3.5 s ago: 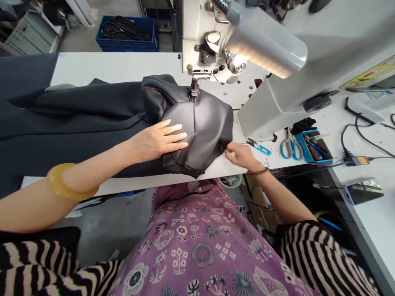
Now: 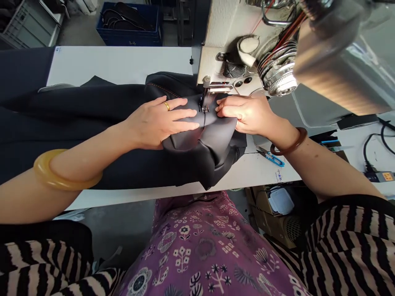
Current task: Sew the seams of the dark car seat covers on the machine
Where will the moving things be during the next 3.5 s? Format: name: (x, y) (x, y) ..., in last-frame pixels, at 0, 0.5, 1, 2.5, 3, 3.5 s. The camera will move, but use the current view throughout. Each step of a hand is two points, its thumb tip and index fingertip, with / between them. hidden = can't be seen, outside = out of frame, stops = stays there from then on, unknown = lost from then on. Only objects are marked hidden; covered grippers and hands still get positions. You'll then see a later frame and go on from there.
dark leather car seat cover: (127, 109) (133, 133) (130, 146) (133, 117) (140, 161) (137, 137)

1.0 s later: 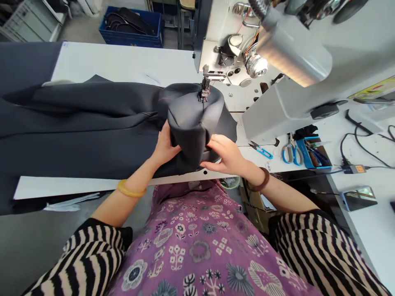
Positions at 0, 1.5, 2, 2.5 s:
dark leather car seat cover: (137, 127) (143, 100) (146, 140) (143, 122)
left hand: (186, 140)/(171, 114) (179, 132)/(201, 127) (182, 121)/(195, 116) (192, 126)/(177, 93)

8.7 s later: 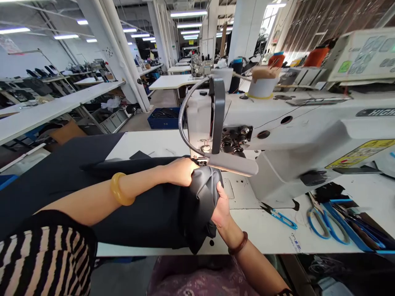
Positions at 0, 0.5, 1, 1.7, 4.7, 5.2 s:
dark leather car seat cover: (157, 206) (162, 176) (162, 208) (157, 213) (162, 215) (160, 221)
left hand: (193, 179)/(192, 181) (196, 189)/(199, 180) (193, 188)/(193, 183) (197, 187)/(198, 177) (194, 178)/(198, 177) (196, 179)/(201, 176)
right hand: (212, 180)/(203, 180) (223, 164)/(220, 166) (193, 201)/(195, 185) (206, 189)/(205, 186) (202, 182)/(203, 187) (207, 182)/(208, 186)

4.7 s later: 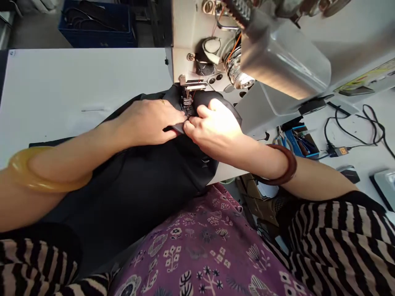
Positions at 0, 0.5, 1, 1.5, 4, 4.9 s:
dark leather car seat cover: (145, 177) (144, 182) (151, 186) (139, 178) (152, 179) (158, 177)
left hand: (178, 123)/(182, 122) (181, 124)/(186, 119) (185, 122)/(186, 121) (148, 109)/(156, 103) (175, 112)/(176, 118) (173, 112)/(173, 117)
right hand: (192, 126)/(191, 133) (197, 126)/(197, 131) (199, 120)/(197, 129) (205, 120)/(193, 117) (195, 123)/(193, 121) (198, 112)/(195, 113)

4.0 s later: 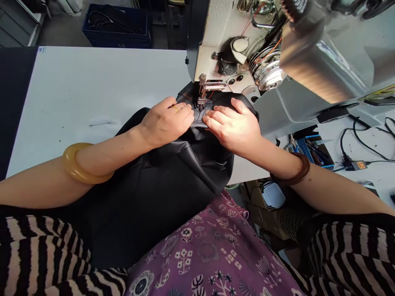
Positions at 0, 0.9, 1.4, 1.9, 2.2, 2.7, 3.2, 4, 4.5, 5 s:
dark leather car seat cover: (160, 177) (166, 176) (163, 176) (161, 174) (165, 178) (168, 179) (167, 179) (165, 178) (165, 193) (166, 167)
left hand: (189, 112)/(188, 118) (187, 112)/(185, 117) (189, 125)/(193, 119) (195, 124)/(191, 117) (199, 125)/(193, 114) (197, 120)/(192, 110) (198, 123)/(194, 113) (157, 155)/(145, 135) (130, 203)/(124, 175) (135, 225)/(129, 201)
right hand: (207, 124)/(204, 122) (212, 113)/(207, 115) (221, 138)/(221, 141) (194, 134)/(201, 123) (206, 127)/(205, 125) (207, 122)/(205, 124) (206, 123)/(202, 119) (226, 149)/(224, 147) (193, 200)/(189, 204) (172, 247)/(177, 238)

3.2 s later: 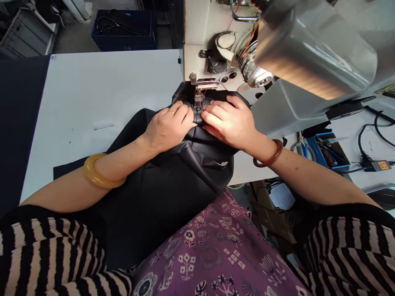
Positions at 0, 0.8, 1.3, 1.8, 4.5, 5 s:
dark leather car seat cover: (165, 179) (164, 178) (164, 192) (166, 167) (170, 178) (174, 185)
left hand: (195, 123)/(192, 112) (157, 155)/(146, 135) (127, 202)/(123, 176) (135, 223)/(131, 200) (197, 119)/(193, 134) (204, 142)/(196, 136)
right hand: (203, 123)/(200, 118) (224, 149)/(223, 147) (194, 200)/(189, 203) (170, 245)/(176, 237) unknown

